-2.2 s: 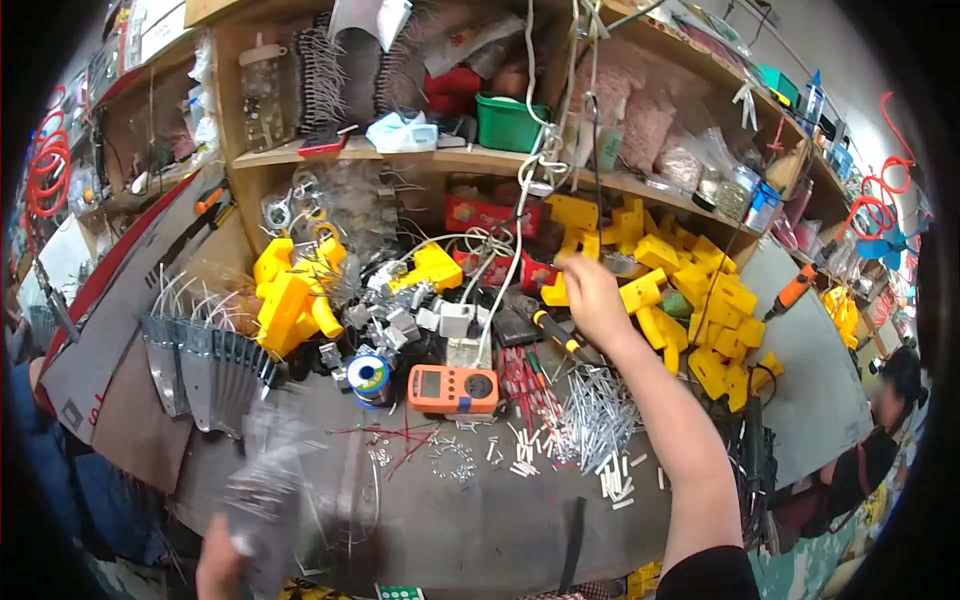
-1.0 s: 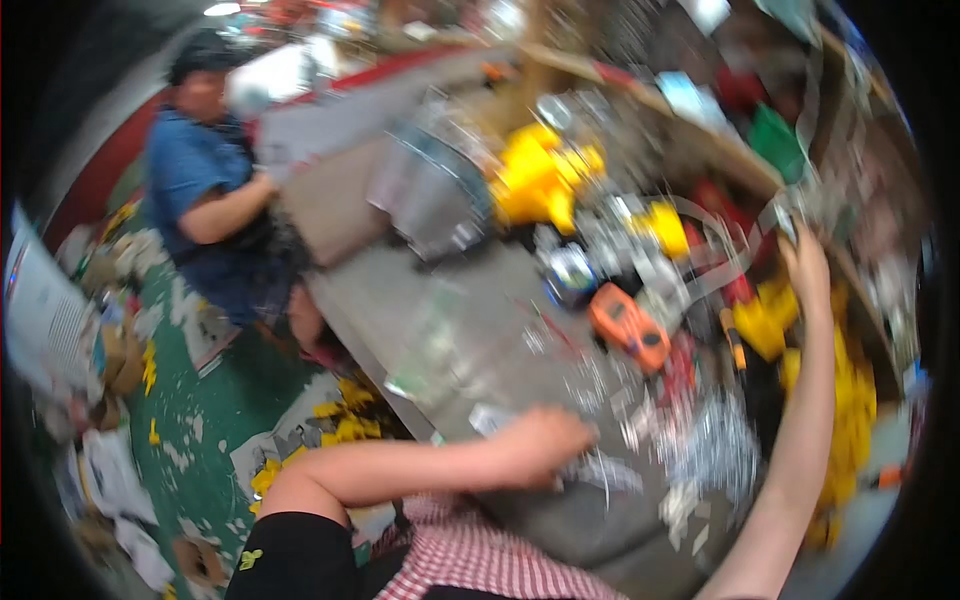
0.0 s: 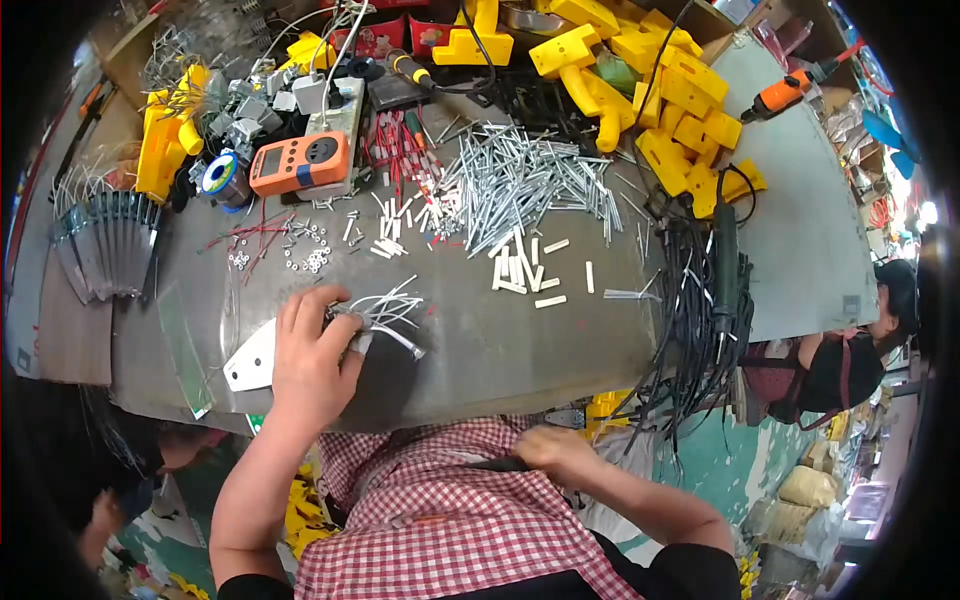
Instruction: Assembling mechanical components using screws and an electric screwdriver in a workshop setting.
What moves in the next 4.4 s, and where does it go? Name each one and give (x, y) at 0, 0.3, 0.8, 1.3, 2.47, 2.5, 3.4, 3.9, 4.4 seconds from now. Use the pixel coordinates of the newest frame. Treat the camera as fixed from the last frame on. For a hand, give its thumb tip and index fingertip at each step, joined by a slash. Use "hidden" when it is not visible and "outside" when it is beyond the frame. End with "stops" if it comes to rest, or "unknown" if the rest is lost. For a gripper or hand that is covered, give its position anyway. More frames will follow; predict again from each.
short white sleeve: (550, 301) (548, 301) (455, 318) (466, 313) (374, 334) (375, 334) (355, 371) hidden hidden
left hand: (349, 349)/(353, 326) (374, 352)/(380, 325) (409, 341)/(410, 314) (409, 346)/(406, 328) (330, 384)/(312, 305) (332, 387)/(314, 306) (340, 359)/(343, 330) (389, 342)/(389, 321) (399, 343)/(393, 326)
right hand: (528, 461)/(521, 450) (574, 312)/(574, 300) (471, 312)/(468, 294) (483, 323)/(476, 308) (395, 336)/(388, 321) (395, 335)/(387, 320) (502, 276)/(502, 264) (474, 321)/(476, 302) (478, 326)/(478, 307)

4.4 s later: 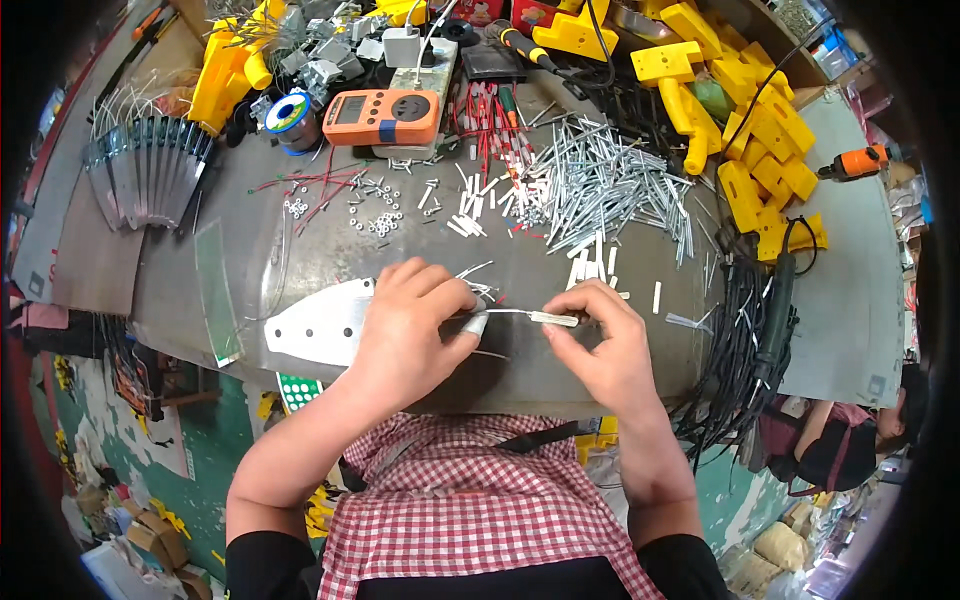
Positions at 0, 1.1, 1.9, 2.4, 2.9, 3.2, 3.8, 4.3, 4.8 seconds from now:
tapered metal plate with white wires: (326, 324) (362, 343) (268, 258) stops
tapered metal plate with white wires: hidden hidden (320, 324) (332, 316) (337, 316) (333, 318) (328, 320) (354, 329) (351, 333)
short white sleeve: hidden (444, 358) (321, 242) stops
short white sleeve: (554, 318) (446, 322) (313, 223) stops
short white sleeve: (657, 297) (657, 297) (657, 297) (657, 297) (658, 286) (545, 307) (514, 309) (455, 305) (437, 310)
left hand: (464, 328)/(463, 311) (385, 385)/(404, 302) (380, 349)/(375, 274) (386, 350)/(400, 300) (420, 315)/(435, 298) (465, 311)/(464, 289) (467, 318)/(464, 295) (386, 371)/(396, 292) (390, 370)/(409, 295)
right hand: (551, 327)/(555, 308) (454, 327)/(456, 308) (427, 327)/(420, 307) (467, 322)/(474, 317) (660, 296)/(669, 292) (544, 316)/(549, 298) (520, 320)/(527, 302) (462, 309)/(465, 296) (451, 315)/(450, 297)

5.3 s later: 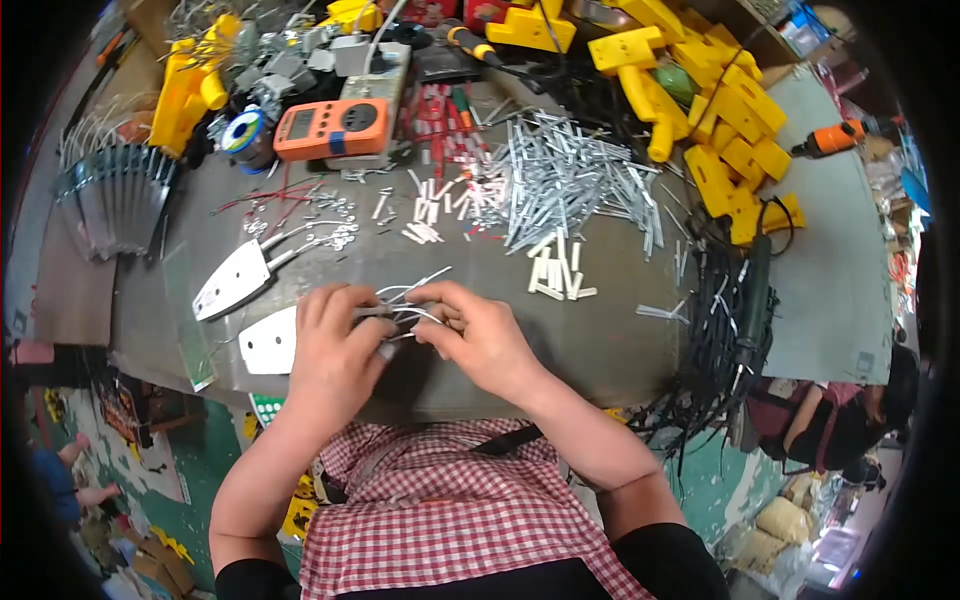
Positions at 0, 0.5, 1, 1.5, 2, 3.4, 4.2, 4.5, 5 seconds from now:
tapered metal plate with white wires: (288, 339) (304, 334) (307, 334) (305, 335) (321, 343) (226, 277) stops
short white sleeve: hidden hidden hidden hidden (386, 311) (265, 245) hidden hidden hidden
short white sleeve: hidden (551, 301) (500, 326) (504, 339) (415, 336) (277, 263) hidden hidden hidden
short white sleeve: hidden hidden hidden hidden hidden hidden (576, 287) (511, 323) (445, 351)
left hand: (379, 366)/(391, 324) (427, 357)/(438, 333) (449, 354)/(454, 335) (447, 353)/(451, 334) (354, 374)/(350, 305) (362, 376)/(342, 280) (433, 361)/(438, 341) (434, 356)/(443, 336) (401, 367)/(405, 315)
right hand: (425, 330)/(419, 306) (536, 306)/(546, 294) (491, 337)/(494, 315) (511, 347)/(505, 324) (418, 342)/(417, 325) (406, 344)/(409, 326) (585, 296)/(583, 278) (516, 330)/(515, 311) (452, 363)/(451, 346)

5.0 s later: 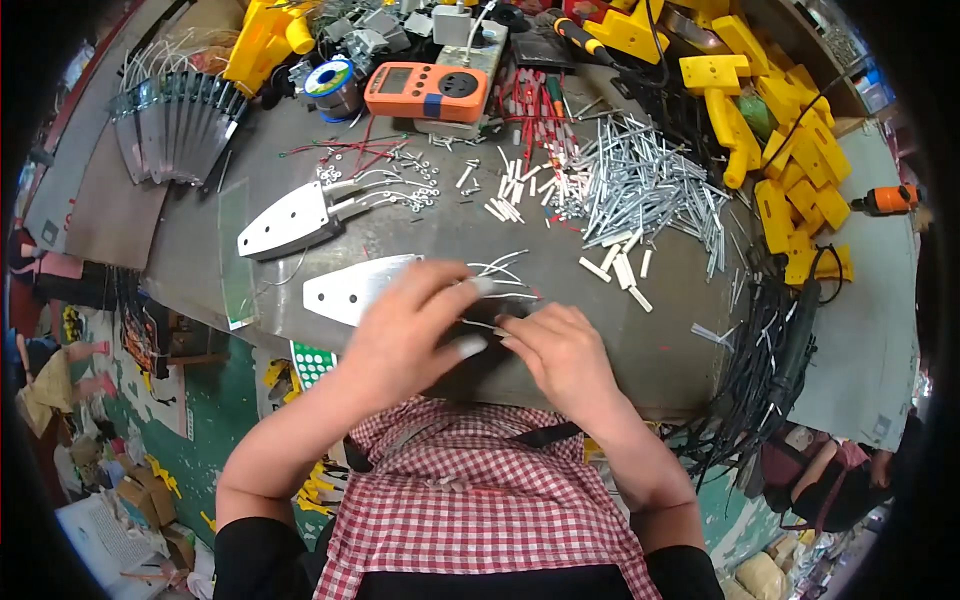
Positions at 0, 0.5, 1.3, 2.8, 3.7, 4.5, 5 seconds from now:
tapered metal plate with white wires: (363, 289) (382, 307) (366, 289) (357, 294) (334, 258) (282, 212) (282, 212)
short white sleeve: (506, 331) (469, 316) hidden hidden hidden (343, 204) hidden
short white sleeve: (594, 270) (594, 270) (593, 269) (515, 324) hidden (340, 182) hidden
short white sleeve: hidden hidden hidden (643, 300) (643, 300) (643, 300) (608, 318)
left hand: (459, 340)/(476, 287) (416, 345)/(417, 272) (457, 310)/(470, 290) (473, 329)/(488, 296) (358, 289)/(352, 197) (417, 355)/(439, 282) (455, 334)/(464, 323)
right hand: (510, 345)/(512, 328) (478, 322)/(476, 304) (597, 283)/(604, 268) (516, 332)/(522, 319) (469, 269)/(468, 248) (467, 349)/(473, 336) (622, 308)/(632, 299)

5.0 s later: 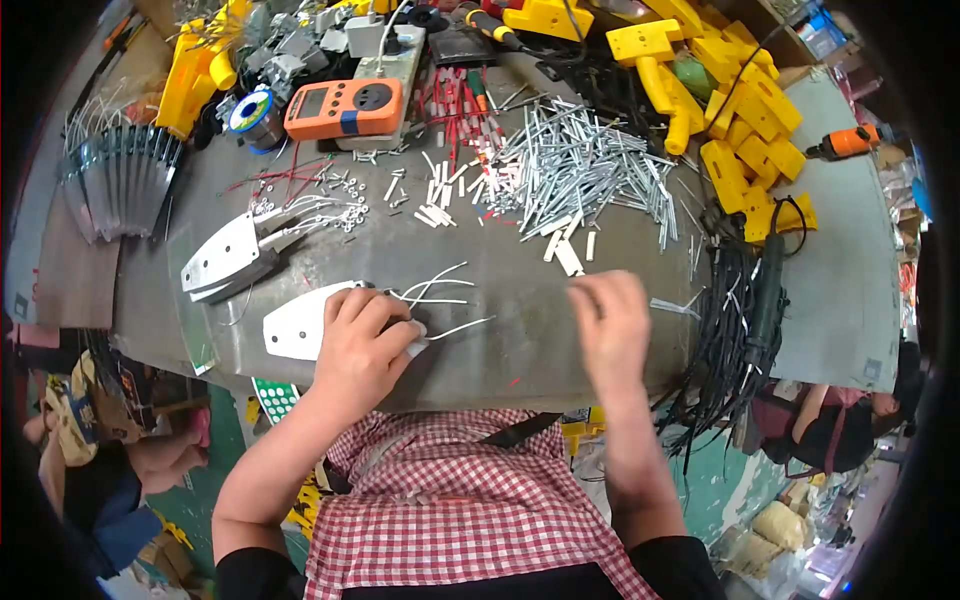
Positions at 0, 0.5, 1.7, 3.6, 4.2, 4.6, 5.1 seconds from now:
tapered metal plate with white wires: (315, 321) (325, 318) (340, 341) (322, 317) (332, 333) (320, 336) (210, 258)
short white sleeve: (559, 310) (520, 336) (426, 338) hidden (403, 347) (395, 345) hidden
short white sleeve: hidden hidden hidden (519, 310) (426, 313) (406, 308) hidden
left hand: (409, 346)/(415, 334) (455, 345)/(463, 327) (376, 376)/(378, 302) (446, 315)/(447, 298) (369, 372)/(375, 305) (365, 374)/(358, 284) (252, 268)/(246, 203)
right hand: (576, 296)/(584, 286) (531, 348)/(531, 327) (437, 343)/(433, 326) (518, 321)/(515, 301) (433, 313)/(428, 299) (414, 310)/(406, 302) (452, 283)/(452, 276)

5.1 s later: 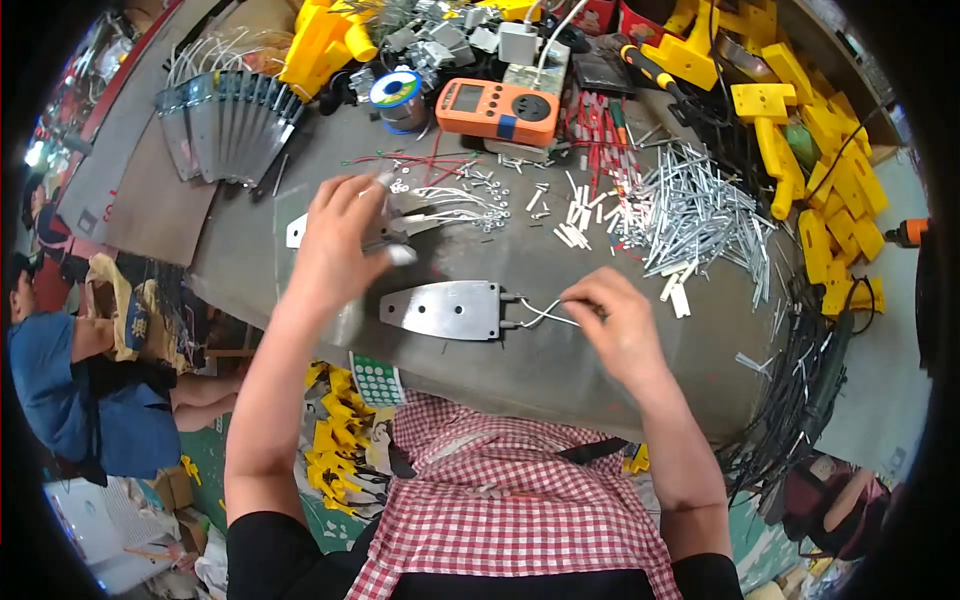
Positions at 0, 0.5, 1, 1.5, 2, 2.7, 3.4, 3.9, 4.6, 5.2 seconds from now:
tapered metal plate with white wires: (442, 309) (441, 302) (454, 322) (454, 322) (461, 326) (471, 349) (451, 332) (451, 330) (455, 329) (455, 339)
short white sleeve: hidden hidden hidden (624, 340) (568, 340) (544, 340) (531, 329) (521, 321) (526, 320) (531, 317)
short white sleeve: hidden hidden hidden hidden hidden hidden (660, 285) (613, 358) (630, 354) (570, 343)
left hand: (377, 246)/(386, 183) (514, 326)/(538, 308) (560, 342)/(573, 327) (582, 342)/(592, 324) (486, 372)/(509, 302) (497, 392)/(517, 325) (553, 369)/(572, 353) (572, 363)/(581, 346) (577, 360)/(582, 343) (480, 370)/(486, 308)
right hand: (573, 303)/(575, 297) (562, 330)/(567, 328) (678, 272)/(677, 262) (622, 345)/(625, 332) (574, 347)/(576, 337) (556, 356)/(551, 328) (674, 290)/(669, 276) (619, 358)/(627, 344) (624, 364)/(629, 349) (567, 350)/(564, 330)

